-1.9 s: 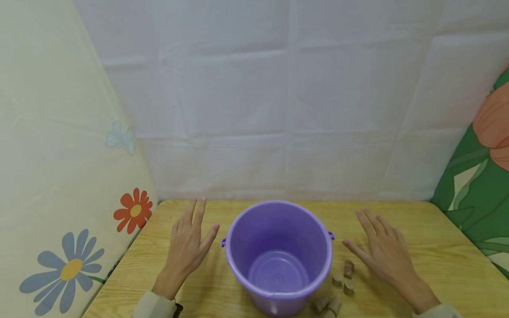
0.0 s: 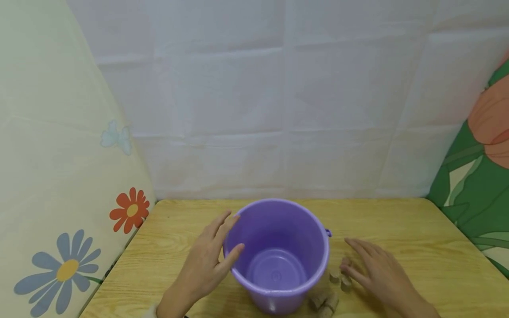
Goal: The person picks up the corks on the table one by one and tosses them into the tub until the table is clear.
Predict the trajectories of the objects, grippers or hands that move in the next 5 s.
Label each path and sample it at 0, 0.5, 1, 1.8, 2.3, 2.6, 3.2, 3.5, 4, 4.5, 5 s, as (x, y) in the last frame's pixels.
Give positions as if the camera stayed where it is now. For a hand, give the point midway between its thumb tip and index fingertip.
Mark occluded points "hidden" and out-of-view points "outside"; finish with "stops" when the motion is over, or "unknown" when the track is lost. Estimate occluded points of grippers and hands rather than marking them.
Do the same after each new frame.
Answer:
tan cork: (346, 284) (346, 284) hidden hidden hidden (348, 270) (360, 233) (352, 233) (327, 243) (311, 243) (301, 241)
right hand: (347, 255) (344, 266) (345, 273) (345, 279) (348, 280) (353, 270) (370, 238) (361, 240) (335, 251) (317, 251) (307, 250)

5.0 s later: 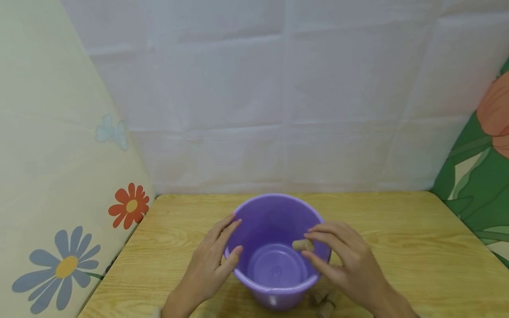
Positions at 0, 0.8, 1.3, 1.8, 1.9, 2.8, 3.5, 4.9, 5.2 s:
tan cork: (303, 246) (297, 244) (282, 253) stops
right hand: (309, 249) (296, 249) (297, 249) (320, 243) (325, 241) (350, 243) (350, 249) (352, 252) (351, 255)

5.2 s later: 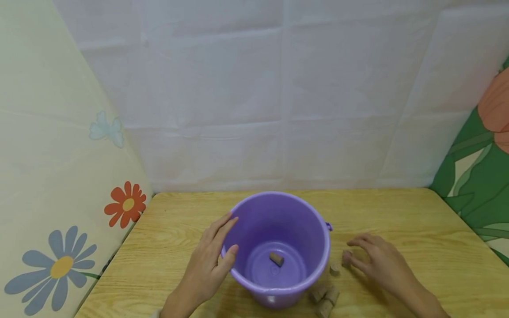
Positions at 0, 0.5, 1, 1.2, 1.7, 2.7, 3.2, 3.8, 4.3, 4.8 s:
brown cork with dark band: (347, 258) (347, 258) (347, 258) (347, 257) (347, 253) (349, 227) (343, 222) (329, 225) (318, 231) (308, 235)
right hand: (350, 254) (350, 262) (352, 264) (352, 262) (353, 257) (358, 234) (350, 228) (340, 231) (327, 237) (315, 241)

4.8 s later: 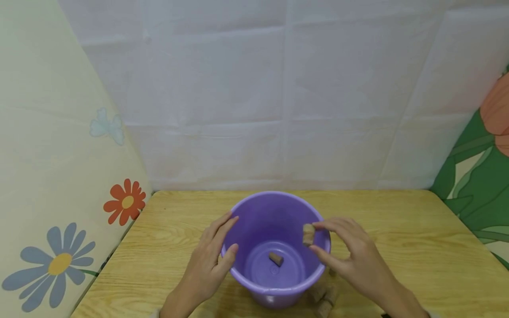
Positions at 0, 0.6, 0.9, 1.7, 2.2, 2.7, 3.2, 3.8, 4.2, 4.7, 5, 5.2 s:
brown cork with dark band: (309, 235) (296, 253) stops
right hand: (316, 242) (316, 240) (316, 241) (341, 233) (347, 237) (346, 244) (343, 254) (338, 263) (336, 265) (337, 269) stops

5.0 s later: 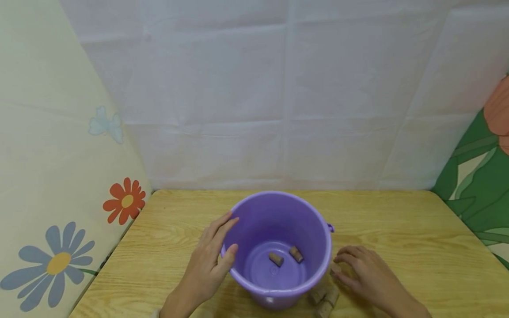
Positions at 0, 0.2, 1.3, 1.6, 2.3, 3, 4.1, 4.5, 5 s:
tan cork: (336, 269) (336, 265) (342, 238) (343, 232) (343, 222) (312, 232) (302, 245) (247, 266) (247, 266)
right hand: (339, 270) (341, 268) (349, 241) (350, 237) (349, 225) (318, 236) (304, 249) (305, 248) (319, 241)

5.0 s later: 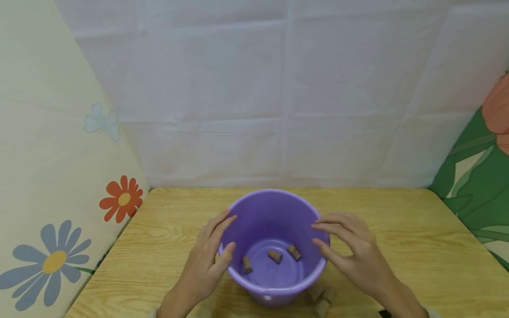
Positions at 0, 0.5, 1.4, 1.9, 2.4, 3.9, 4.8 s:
right hand: (317, 239) (333, 242) (342, 255) (337, 269) (334, 279) (326, 300) (335, 298)

